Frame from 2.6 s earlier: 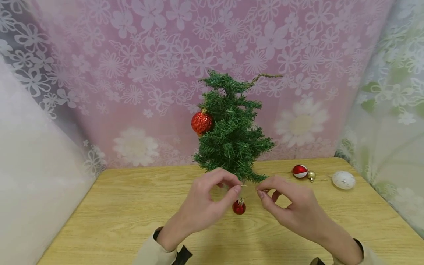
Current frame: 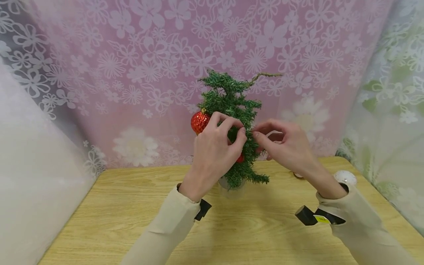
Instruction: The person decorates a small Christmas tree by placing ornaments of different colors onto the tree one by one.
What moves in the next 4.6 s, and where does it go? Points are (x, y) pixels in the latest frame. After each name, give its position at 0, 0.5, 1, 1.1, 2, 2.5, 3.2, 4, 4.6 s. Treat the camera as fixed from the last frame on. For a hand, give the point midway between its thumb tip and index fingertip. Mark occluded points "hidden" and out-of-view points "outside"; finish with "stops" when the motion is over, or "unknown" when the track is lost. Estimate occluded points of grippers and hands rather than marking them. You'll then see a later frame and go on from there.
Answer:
small shiny red ball ornament: (240, 158) (189, 144) stops
red and white ball ornament: (299, 174) (299, 174) (299, 174) (299, 174) (299, 174) (298, 171) (297, 172) (294, 170) (291, 167)
left hand: (247, 130) (253, 124) (251, 124) (251, 124) (235, 128) (222, 129) (210, 127) (201, 123) (197, 131)
right hand: (257, 135) (288, 144) (305, 157) (306, 159) (299, 168) (297, 168) (299, 174) (297, 171) (297, 169)

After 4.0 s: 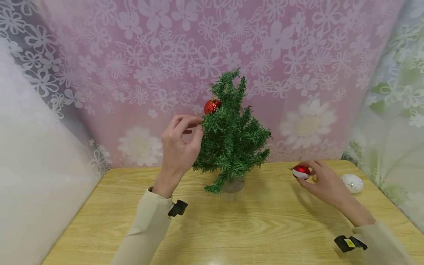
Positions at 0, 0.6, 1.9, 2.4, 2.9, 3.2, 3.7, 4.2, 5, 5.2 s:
red and white ball ornament: (301, 172) (299, 168) (271, 190) (268, 198) (269, 202) (271, 207) (277, 213) (276, 212) (242, 215) (250, 217)
left hand: (207, 124) (202, 132) (244, 186) (250, 198) (244, 197) (244, 197) (250, 201) (253, 203) (250, 204) (249, 204)
right hand: (302, 173) (303, 172) (280, 196) (275, 204) (272, 209) (268, 210) (267, 213) (262, 210) (262, 206) (262, 206)

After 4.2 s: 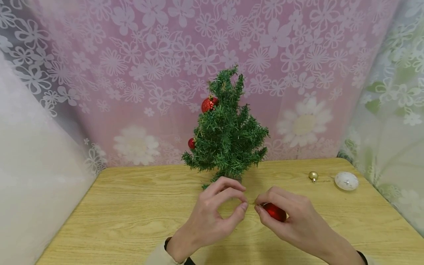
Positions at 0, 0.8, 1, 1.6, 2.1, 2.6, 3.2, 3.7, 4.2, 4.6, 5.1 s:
red and white ball ornament: (274, 211) (240, 214) (248, 217) (245, 201) (239, 175) (235, 153) (239, 149) (242, 154) (203, 153) stops
left hand: (250, 202) (248, 203) (246, 202) (242, 183) (238, 159) (232, 132) (232, 130) (238, 128) (236, 128) (228, 130) (217, 130)
right hand: (259, 209) (260, 205) (260, 205) (257, 186) (251, 158) (244, 133) (241, 129) (251, 141) (283, 153) (299, 159) (305, 164)

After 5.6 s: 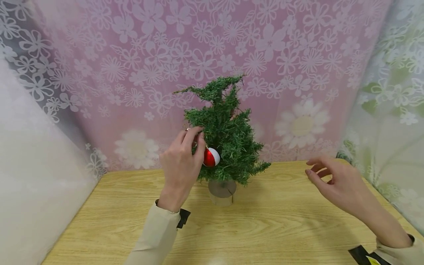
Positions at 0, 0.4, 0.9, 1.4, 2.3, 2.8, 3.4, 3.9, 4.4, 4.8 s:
white speckled ball ornament: hidden hidden hidden hidden (345, 181) (345, 182) (345, 185) (340, 183) (326, 177) (315, 177)
left hand: (207, 132) (201, 130) (196, 128) (193, 125) (199, 137) (204, 137) (208, 137) (202, 148) (216, 171) (228, 184)
right hand: (309, 169) (312, 173) (318, 175) (325, 178) (343, 180) (345, 180) (344, 184) (336, 182) (326, 179) (317, 181)

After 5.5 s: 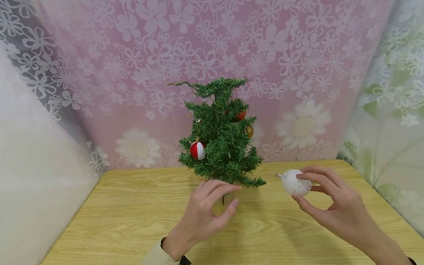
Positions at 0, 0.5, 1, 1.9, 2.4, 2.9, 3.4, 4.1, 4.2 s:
white speckled ball ornament: (296, 183) (280, 195) (270, 202) (274, 208) (276, 212) (276, 215) (276, 217) (274, 217) (272, 218)
left hand: (244, 194) (246, 194) (251, 200) (241, 198) (243, 200) (246, 204) (249, 207) stops
right hand: (301, 188) (286, 201) (277, 209) (273, 210) (273, 212) (269, 214) (260, 212) stops

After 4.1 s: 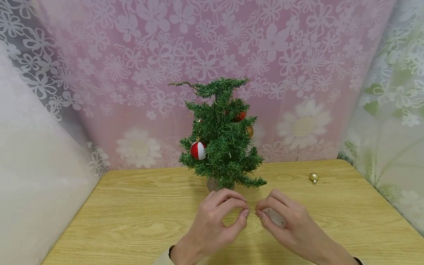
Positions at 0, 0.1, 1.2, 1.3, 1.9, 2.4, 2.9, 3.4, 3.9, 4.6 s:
white speckled ball ornament: (275, 217) (273, 219) (238, 207) (236, 203) (234, 195) (239, 193) (238, 195) (223, 198) stops
left hand: (253, 209) (252, 209) (236, 183) (234, 178) (233, 169) (236, 172) (240, 171) (229, 172) (220, 171) (202, 168)
right hand: (260, 214) (261, 212) (246, 183) (245, 180) (243, 169) (250, 174) (288, 166) (312, 161) (315, 169) (315, 173)

